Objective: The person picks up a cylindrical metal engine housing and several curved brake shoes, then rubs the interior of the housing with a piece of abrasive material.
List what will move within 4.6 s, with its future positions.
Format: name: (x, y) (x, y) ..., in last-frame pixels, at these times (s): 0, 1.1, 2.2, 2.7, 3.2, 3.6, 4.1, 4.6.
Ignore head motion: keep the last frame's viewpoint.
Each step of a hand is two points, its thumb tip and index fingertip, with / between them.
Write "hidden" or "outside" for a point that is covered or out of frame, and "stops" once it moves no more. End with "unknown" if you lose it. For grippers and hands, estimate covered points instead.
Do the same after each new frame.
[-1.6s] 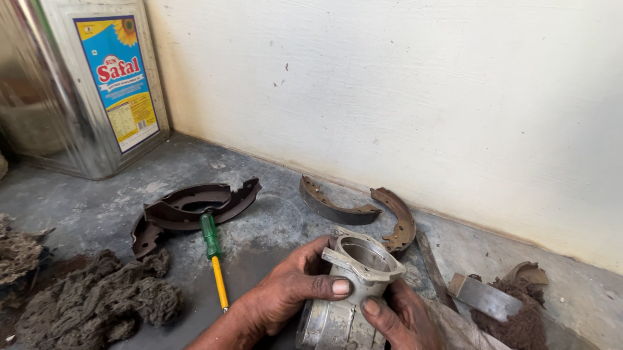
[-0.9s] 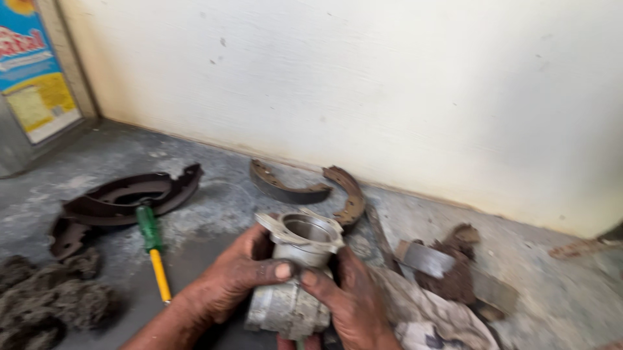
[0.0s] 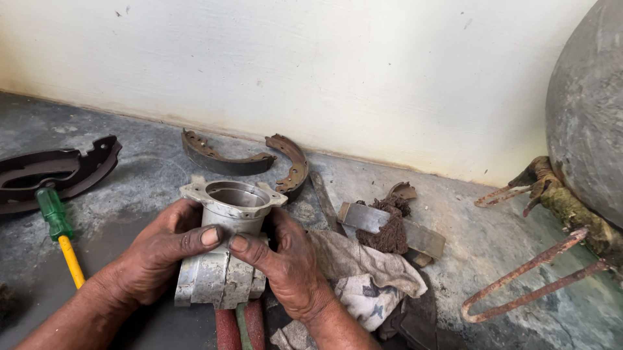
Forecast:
flanged metal housing cap: (235, 201) (236, 203) (236, 205) (235, 201) (233, 203) (244, 203) (248, 209) (242, 205)
left hand: (216, 228)/(225, 207) (213, 229)/(228, 189) (205, 222)/(232, 194) (207, 221)/(232, 189) (207, 228)/(227, 190) (202, 220)/(226, 187) (210, 229)/(229, 195) (209, 216)/(233, 203)
right hand: (237, 237)/(240, 204) (235, 241)/(247, 221) (247, 225)/(239, 202) (248, 222)/(241, 198) (249, 234)/(232, 206) (284, 222)/(265, 204) (287, 222)/(290, 209) (282, 218)/(267, 197)

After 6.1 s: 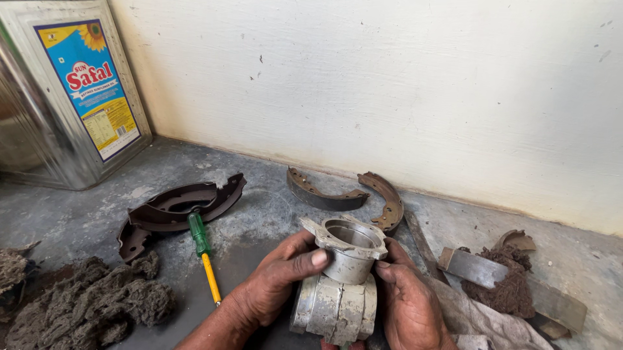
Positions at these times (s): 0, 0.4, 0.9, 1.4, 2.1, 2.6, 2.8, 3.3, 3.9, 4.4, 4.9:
cylindrical metal housing: (335, 306) (334, 306) (333, 307) (336, 309) (339, 277) (338, 270) stops
flanged metal housing cap: (349, 243) (349, 241) (348, 242) (352, 243) (351, 224) (350, 219) stops
left hand: (323, 254)/(342, 237) (324, 261)/(342, 231) (328, 264)/(332, 220) (325, 280)/(333, 229) (317, 305)/(317, 218) (330, 287)/(315, 215) (327, 286)/(323, 226) (329, 282)/(324, 223) (329, 282)/(324, 214) stops
right hand: (386, 265)/(370, 235) (386, 267)/(364, 232) (387, 269)/(369, 246) (362, 300)/(356, 246) (350, 302)/(369, 234) (358, 285)/(366, 237) (357, 281)/(368, 241) (357, 281)/(370, 243) (357, 283)/(367, 242) (358, 279)/(375, 236) (357, 279)/(376, 236)

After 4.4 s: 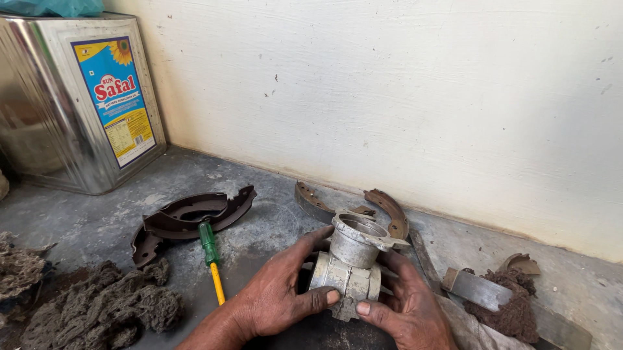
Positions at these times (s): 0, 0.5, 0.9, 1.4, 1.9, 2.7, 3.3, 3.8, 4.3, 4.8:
cylindrical metal housing: (347, 284) (345, 283) (346, 284) (346, 283) (344, 299) (351, 302) (339, 286) (343, 294) (339, 297) (336, 289)
flanged metal housing cap: (362, 236) (360, 236) (360, 236) (360, 236) (367, 254) (407, 259) (401, 272) stops
folded red sandpaper: outside outside outside outside outside outside outside (389, 302) (337, 295) (331, 297)
left hand: (340, 295)/(328, 229) (339, 294)/(328, 231) (339, 295)/(328, 226) (338, 294)/(327, 227) (333, 320)/(338, 235) (344, 335)/(350, 269) (331, 317)/(338, 251) (339, 338)/(346, 260) outside/(347, 263) (340, 343)/(347, 260)
right hand: (362, 296)/(380, 253) (362, 296)/(380, 254) (362, 297)/(379, 258) (361, 295)/(378, 257) (368, 294)/(376, 246) (400, 291)/(438, 280) (412, 325)/(444, 340) (401, 312)/(405, 276) (346, 303)/(339, 278) (337, 299)/(339, 284)

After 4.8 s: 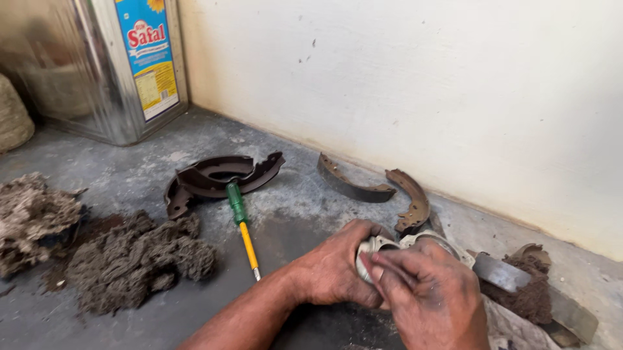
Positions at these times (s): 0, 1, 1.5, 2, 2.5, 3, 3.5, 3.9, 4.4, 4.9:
cylindrical metal housing: (375, 261) (381, 271) (382, 272) (382, 271) (374, 261) (382, 264) (389, 266) (386, 268) (397, 270) (384, 266)
folded red sandpaper: (380, 266) (401, 243) (403, 243) (404, 244) (377, 265) (392, 273) (413, 268) (414, 272) (406, 296) (430, 285)
left hand: (380, 308)/(384, 235) (381, 317)/(385, 248) (382, 317)/(390, 244) (385, 313)/(389, 244) (377, 310)/(392, 243) (382, 311)/(399, 243) (396, 303)/(399, 247) (390, 305)/(397, 248) (400, 284)/(399, 254) (389, 291)/(392, 246)
right hand: (378, 269)/(378, 256) (393, 244)/(397, 241) (393, 237)/(399, 239) (396, 240)/(401, 237) (384, 269)/(385, 259) (391, 280)/(386, 267) (410, 276)/(406, 264) (406, 274)/(410, 271) (411, 284)/(416, 291) (421, 281)/(429, 293)

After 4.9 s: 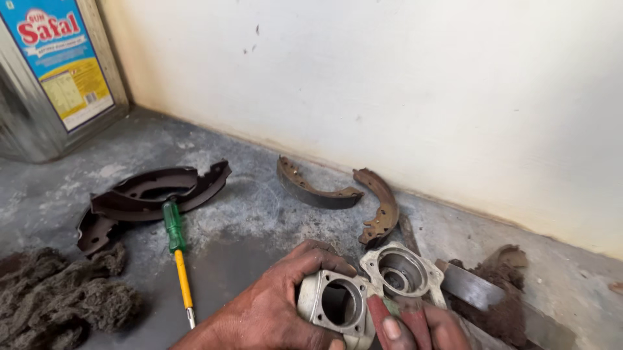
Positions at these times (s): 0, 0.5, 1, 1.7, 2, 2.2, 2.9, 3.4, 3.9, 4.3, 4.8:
cylindrical metal housing: (336, 306) (340, 319) (345, 313) (343, 320) (340, 321) (339, 323) (340, 322) (338, 317) (333, 312) (333, 316) (331, 308)
folded red sandpaper: (397, 316) (412, 323) (396, 322) (404, 304) (406, 299) (403, 299) (403, 291) (405, 313) (395, 335) (397, 338) (369, 320)
left hand: (338, 346)/(347, 275) outside/(355, 282) outside/(361, 277) outside/(361, 286) outside/(362, 289) outside/(359, 287) outside/(353, 282) outside/(356, 285) outside/(349, 278) outside/(347, 280) outside/(353, 277)
right hand: (391, 301)/(401, 314) (409, 324)/(402, 305) (387, 319)/(389, 310) (381, 290)/(389, 301) (380, 288)/(394, 304) (378, 286)/(392, 296) (379, 289)/(395, 298) (375, 297)/(390, 320) (371, 318)/(387, 332) (362, 328)/outside (347, 332)/outside

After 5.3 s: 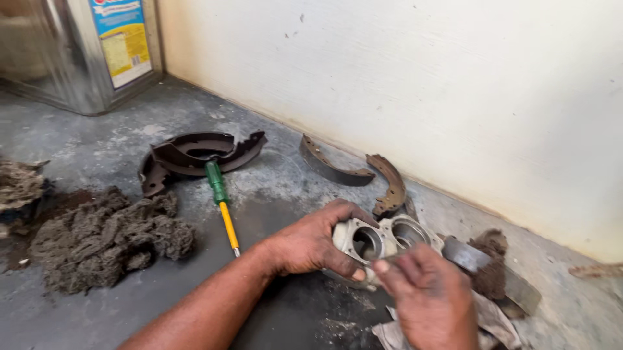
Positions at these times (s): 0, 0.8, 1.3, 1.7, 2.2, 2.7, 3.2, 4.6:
cylindrical metal housing: (363, 247) (355, 243) (353, 246) (347, 241) (359, 228) (353, 221) stops
folded red sandpaper: (402, 267) (380, 258) (378, 230) (375, 221) (406, 210) (388, 203) (389, 209) (370, 227)
left hand: (358, 281)/(372, 227) (349, 281)/(372, 223) (359, 283)/(372, 225) (354, 277)/(366, 223) (359, 258)/(362, 204) (361, 254)/(357, 200) (358, 257)/(359, 199) (353, 260)/(363, 201)
right hand: (377, 261)/(391, 277) (363, 255)/(382, 266) (357, 229)/(381, 248) (355, 217)/(373, 222) (385, 202)/(392, 212) (367, 196)/(378, 207) (369, 202)/(383, 210) (346, 216)/(364, 233)

